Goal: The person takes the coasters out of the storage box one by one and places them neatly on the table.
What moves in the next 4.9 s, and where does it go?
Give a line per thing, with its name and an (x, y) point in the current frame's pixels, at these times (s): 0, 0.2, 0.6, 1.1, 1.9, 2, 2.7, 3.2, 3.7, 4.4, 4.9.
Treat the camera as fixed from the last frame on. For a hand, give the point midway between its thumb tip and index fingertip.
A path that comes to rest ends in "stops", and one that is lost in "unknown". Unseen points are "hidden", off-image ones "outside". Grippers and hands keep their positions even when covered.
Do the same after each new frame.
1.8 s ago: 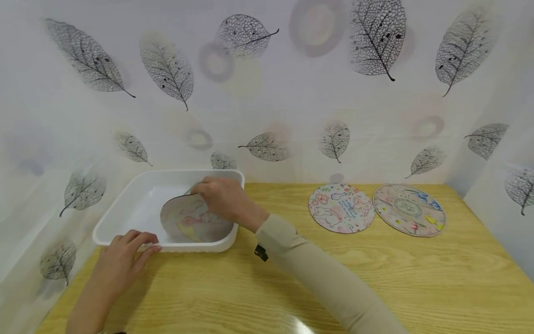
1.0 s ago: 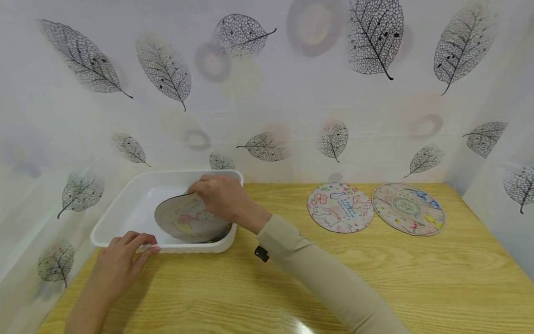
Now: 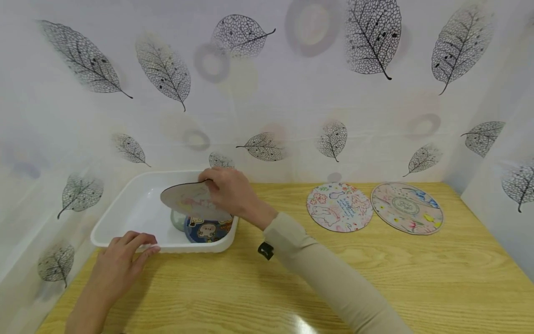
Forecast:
pale coaster with pink drawing: (194, 201) (197, 201) (202, 199) (212, 198) (241, 188) (243, 187) (257, 182) (260, 189) (259, 191) (265, 194) (268, 198)
right hand: (201, 183) (207, 179) (217, 177) (229, 173) (246, 163) (248, 161) (261, 155) (265, 164) (265, 168) (274, 170) (280, 174)

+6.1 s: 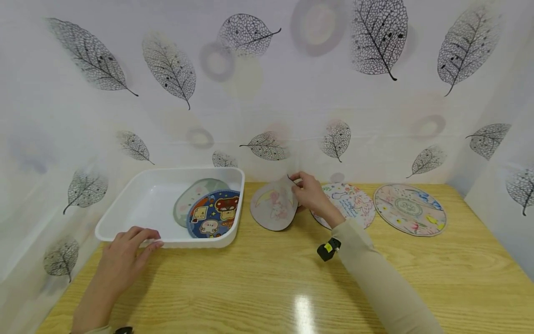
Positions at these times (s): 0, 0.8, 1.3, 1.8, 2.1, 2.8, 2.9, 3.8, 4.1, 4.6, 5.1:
right hand: (290, 182) (295, 187) (298, 190) (299, 194) (300, 193) (305, 194) (305, 194) (306, 196) stops

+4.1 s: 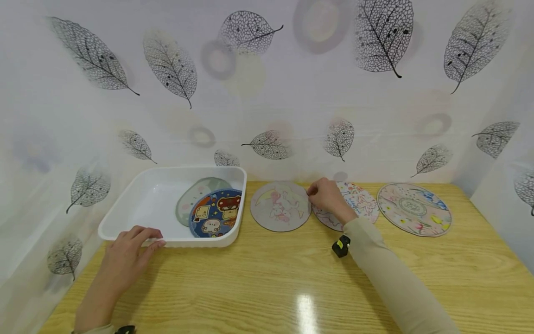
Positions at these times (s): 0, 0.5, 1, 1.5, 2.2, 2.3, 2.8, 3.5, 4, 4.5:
blue cartoon coaster: (215, 213) (215, 213) (215, 213) (215, 213) (215, 213) (215, 213) (215, 213) (215, 213) (215, 213) (215, 228)
white plastic storage box: (174, 206) (174, 206) (174, 206) (174, 206) (174, 206) (174, 206) (173, 213) stops
left hand: (162, 241) (162, 241) (162, 242) (162, 241) (161, 243) (162, 243) (161, 252) (161, 258) stops
right hand: (309, 196) (310, 197) (308, 199) (304, 199) (292, 205) (291, 205) (284, 207) (240, 209) (223, 213) (218, 213)

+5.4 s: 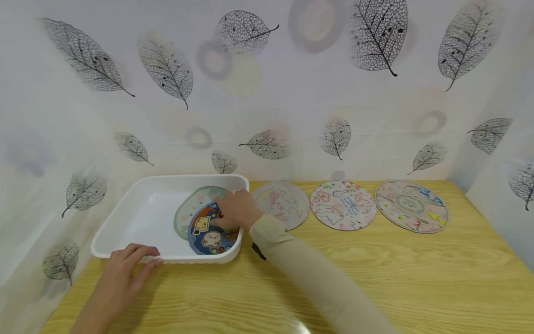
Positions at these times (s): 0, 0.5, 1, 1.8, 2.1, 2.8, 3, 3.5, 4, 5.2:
right hand: (214, 213) (214, 211) (219, 206) (215, 210) (214, 210) (208, 205) (205, 206) (199, 206) (196, 206) (202, 214)

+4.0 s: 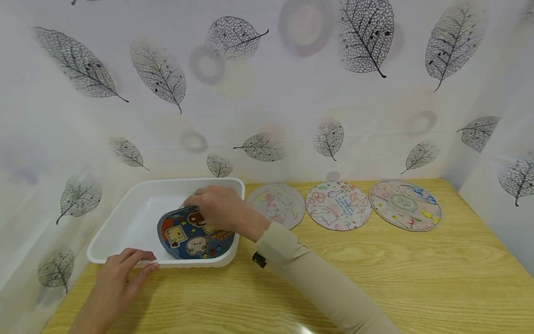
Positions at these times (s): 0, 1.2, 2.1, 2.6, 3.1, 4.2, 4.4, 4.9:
blue cartoon coaster: (195, 233) (196, 235) (195, 230) (198, 220) (204, 215) (211, 211) (214, 211) (220, 211)
right hand: (190, 209) (196, 217) (194, 207) (199, 197) (211, 189) (226, 185) (230, 186) (237, 186)

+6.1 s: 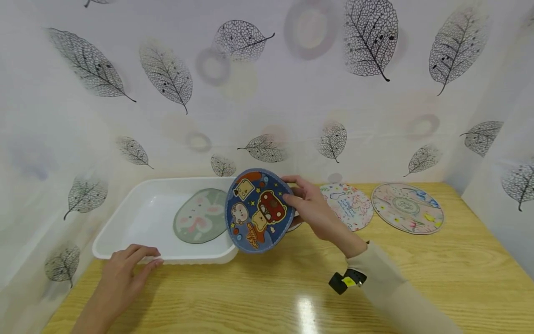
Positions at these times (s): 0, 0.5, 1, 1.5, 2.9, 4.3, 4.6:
blue cartoon coaster: (259, 211) (272, 210) (285, 212) (300, 216) (343, 220) (395, 231) (399, 242)
right hand: (282, 187) (294, 188) (308, 189) (323, 193) (367, 197) (411, 206) (416, 215)

